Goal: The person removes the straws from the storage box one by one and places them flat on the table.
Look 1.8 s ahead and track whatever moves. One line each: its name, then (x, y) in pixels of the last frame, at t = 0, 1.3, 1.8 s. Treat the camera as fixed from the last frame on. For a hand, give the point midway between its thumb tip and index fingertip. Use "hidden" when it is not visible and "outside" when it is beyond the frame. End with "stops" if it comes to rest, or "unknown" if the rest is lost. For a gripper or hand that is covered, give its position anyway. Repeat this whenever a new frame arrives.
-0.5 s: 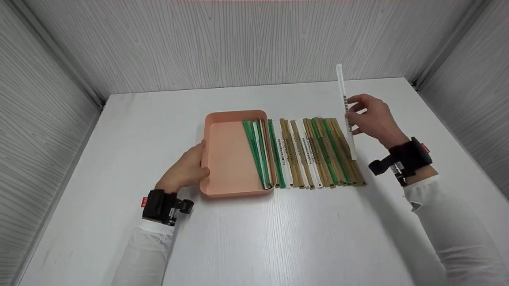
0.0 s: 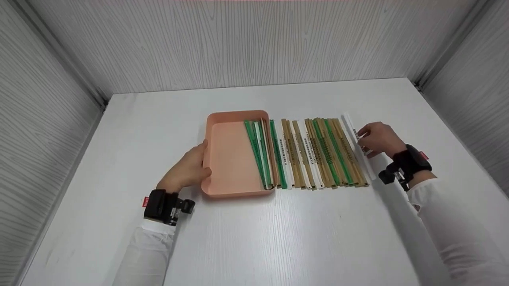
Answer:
right hand: (353, 135) (349, 143) (326, 116)

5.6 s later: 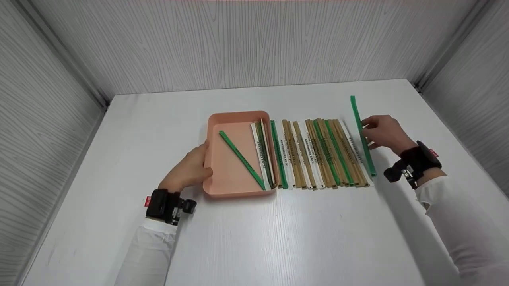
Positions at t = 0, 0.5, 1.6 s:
green wrapped straw: (363, 136) (362, 149) (360, 151)
right hand: (355, 124) (355, 139) (352, 133)

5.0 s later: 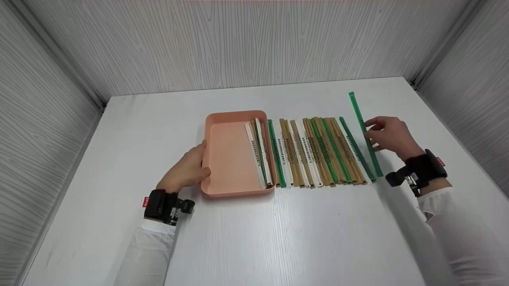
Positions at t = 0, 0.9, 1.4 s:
green wrapped straw: (365, 134) (363, 149) (361, 149)
right hand: (360, 125) (357, 140) (355, 140)

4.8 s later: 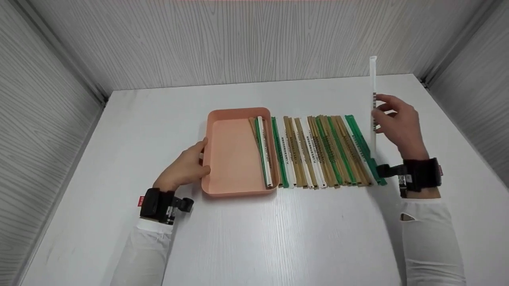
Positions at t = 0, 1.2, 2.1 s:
white paper-wrapped straw: (373, 108) (373, 146) (372, 147)
right hand: (370, 99) (371, 140) (365, 133)

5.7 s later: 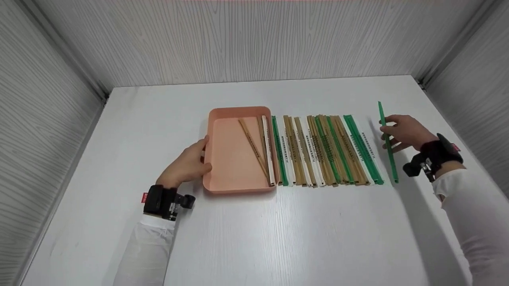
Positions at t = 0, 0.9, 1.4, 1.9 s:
green wrapped straw: (388, 142) (374, 149) stops
right hand: (376, 121) (367, 135) (366, 135) (354, 118)

